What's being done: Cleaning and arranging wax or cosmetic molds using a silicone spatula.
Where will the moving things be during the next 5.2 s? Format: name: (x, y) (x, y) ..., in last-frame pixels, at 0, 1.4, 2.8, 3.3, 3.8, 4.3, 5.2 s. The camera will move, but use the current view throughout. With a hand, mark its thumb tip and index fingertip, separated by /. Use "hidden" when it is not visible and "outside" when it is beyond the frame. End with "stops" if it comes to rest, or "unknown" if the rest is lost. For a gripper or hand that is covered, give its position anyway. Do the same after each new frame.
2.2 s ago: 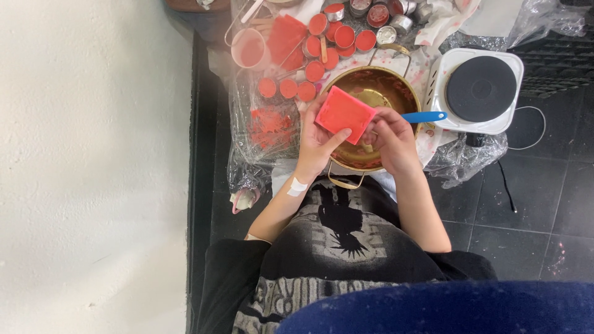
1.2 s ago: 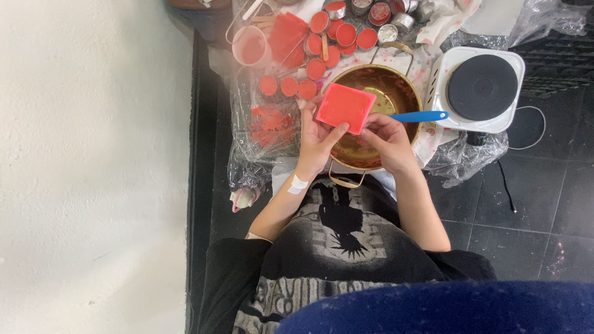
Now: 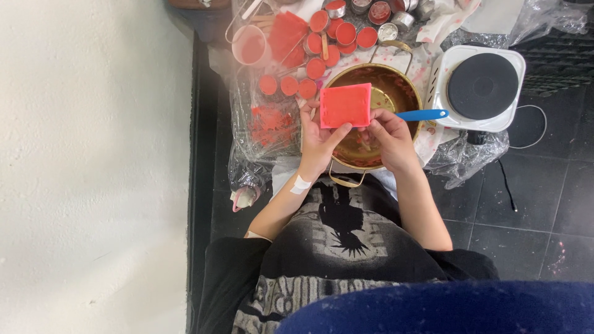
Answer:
pink rectangular silicone mold with red wax: (345, 106) (357, 105) (361, 111) (358, 117) (291, 93) (290, 97) (351, 90)
blue silicone spatula: (395, 117) (395, 117) (395, 117) (395, 117) (383, 119) (417, 124) (397, 124)
left hand: (348, 127)/(322, 101) (327, 121)/(334, 102) (334, 128)/(335, 120) (335, 124)/(331, 106) (279, 110)/(276, 92) (272, 109)/(274, 91) (325, 105)/(339, 87)
right hand: (371, 121)/(366, 121) (387, 109)/(375, 104) (386, 108)/(378, 102) (386, 116)/(382, 108) (390, 125)/(385, 111) (424, 129)/(421, 117) (408, 134)/(398, 124)

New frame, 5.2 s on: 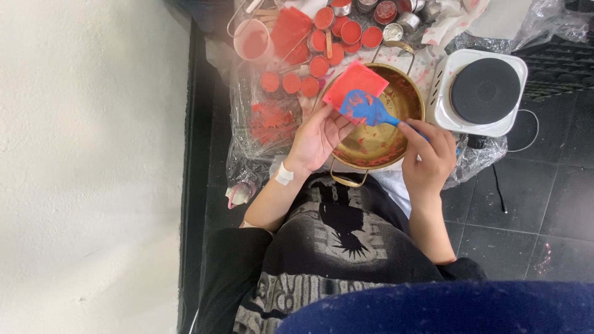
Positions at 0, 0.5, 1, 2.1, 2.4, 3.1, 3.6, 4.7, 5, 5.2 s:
pink rectangular silicone mold with red wax: (355, 89) (347, 87) (350, 84) (350, 94) (352, 99) (363, 112) (364, 111) (355, 116) stops
blue silicone spatula: (401, 124) (411, 128) (407, 126) (396, 129) (387, 126) stops
left hand: (328, 103)/(343, 86) (321, 101)/(335, 87) (325, 106)/(335, 88) (343, 120)/(331, 90) (346, 125)/(332, 93) (346, 128)/(341, 103) (344, 121)/(348, 106) (339, 120)/(340, 103) (340, 117)/(339, 98) (344, 118)/(341, 99)
right hand: (411, 134)/(402, 124) (422, 140)/(410, 128) (419, 140)/(406, 127) (401, 141)/(387, 126) (383, 131)/(378, 123) (379, 117)/(381, 97) (391, 107)/(388, 94) (387, 117)/(383, 107) (387, 126)/(380, 114) (391, 128)/(382, 119)

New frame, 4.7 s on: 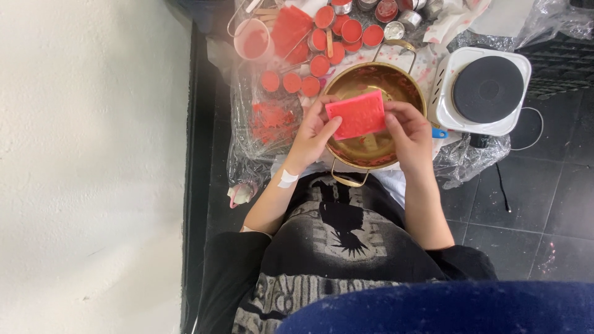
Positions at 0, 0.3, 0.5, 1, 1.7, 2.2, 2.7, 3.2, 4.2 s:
pink rectangular silicone mold with red wax: (355, 115) (354, 114) (358, 115) (366, 101) (367, 102) (364, 103) (366, 102) (363, 104) (365, 107)
left hand: (338, 119)/(340, 101) (340, 116)/(339, 96) (344, 117)/(341, 98) (315, 114)/(318, 109) (287, 122)/(287, 117) (280, 117)/(279, 112) (272, 123)/(269, 112) (277, 132)/(275, 127) (360, 128)/(361, 111)
right hand: (387, 115)/(383, 106) (387, 124)/(380, 112) (391, 126)/(382, 117) (389, 117)/(387, 108) (392, 116)/(388, 107) (389, 116)/(385, 107) (390, 115)/(387, 107) (390, 116)/(386, 108) (371, 126)/(371, 122)

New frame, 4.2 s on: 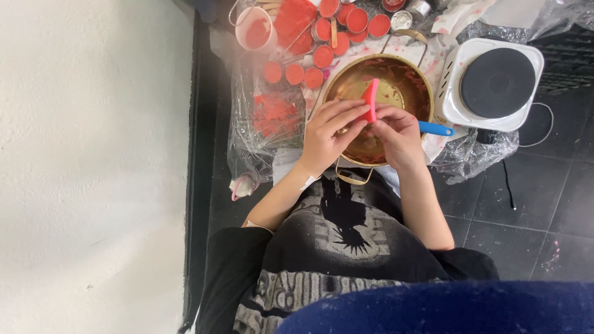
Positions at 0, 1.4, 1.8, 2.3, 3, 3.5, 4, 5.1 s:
left hand: (364, 123)/(365, 105) (369, 125)/(371, 113) (365, 123)/(369, 114) (367, 122)/(370, 109) (365, 121)/(364, 118) (362, 116)/(361, 113) (360, 116)/(362, 112) (348, 124)/(341, 89)
right hand: (376, 121)/(375, 117) (373, 119)/(374, 117) (372, 119)/(373, 118) (376, 118)/(376, 114) (372, 118)/(373, 116) (373, 117)/(373, 115) (376, 116)/(374, 115) (392, 111)/(388, 110)

